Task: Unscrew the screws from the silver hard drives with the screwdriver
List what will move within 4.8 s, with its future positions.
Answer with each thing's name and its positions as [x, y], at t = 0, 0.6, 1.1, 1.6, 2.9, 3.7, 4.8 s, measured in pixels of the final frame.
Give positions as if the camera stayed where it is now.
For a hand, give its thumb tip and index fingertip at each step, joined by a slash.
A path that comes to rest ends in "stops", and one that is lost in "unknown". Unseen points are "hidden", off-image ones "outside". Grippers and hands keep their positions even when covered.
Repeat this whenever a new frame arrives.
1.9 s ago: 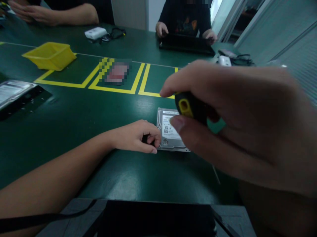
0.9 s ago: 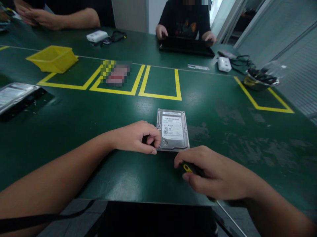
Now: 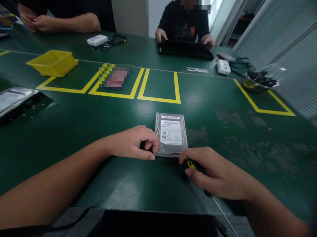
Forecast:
black and yellow screwdriver: [209, 193] [210, 193] [209, 190] [209, 189] [199, 187] [229, 183] [221, 185]
right hand: [190, 171]/[181, 167] [192, 171]/[184, 167] [193, 168]/[185, 165] [191, 167]/[184, 164] [190, 173]/[184, 169] [199, 154]/[200, 158] [193, 160]/[186, 161]

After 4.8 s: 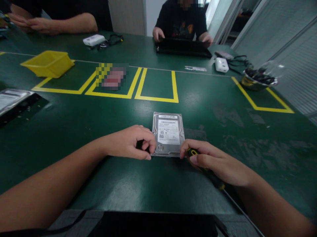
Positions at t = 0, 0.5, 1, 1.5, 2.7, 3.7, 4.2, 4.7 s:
black and yellow screwdriver: [219, 184] [217, 184] [216, 181] [216, 180] hidden [211, 117] stops

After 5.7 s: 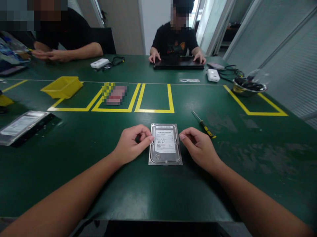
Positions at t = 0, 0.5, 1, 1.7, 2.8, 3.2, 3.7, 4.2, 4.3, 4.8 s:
left hand: [152, 137]/[149, 139] [180, 138]/[181, 131] [185, 143]/[188, 140] [179, 144]/[180, 144] [173, 140]/[174, 139] [178, 148]/[179, 150] [182, 162]/[181, 163] [180, 164]/[179, 164] stops
right hand: [181, 136]/[180, 139] [182, 139]/[182, 143] [186, 138]/[185, 143] [183, 139]/[181, 147] [185, 139]/[178, 133] [188, 136]/[183, 136] [186, 137]/[181, 137] [184, 140]/[179, 140] [183, 140]/[178, 140] [182, 142]/[177, 142]

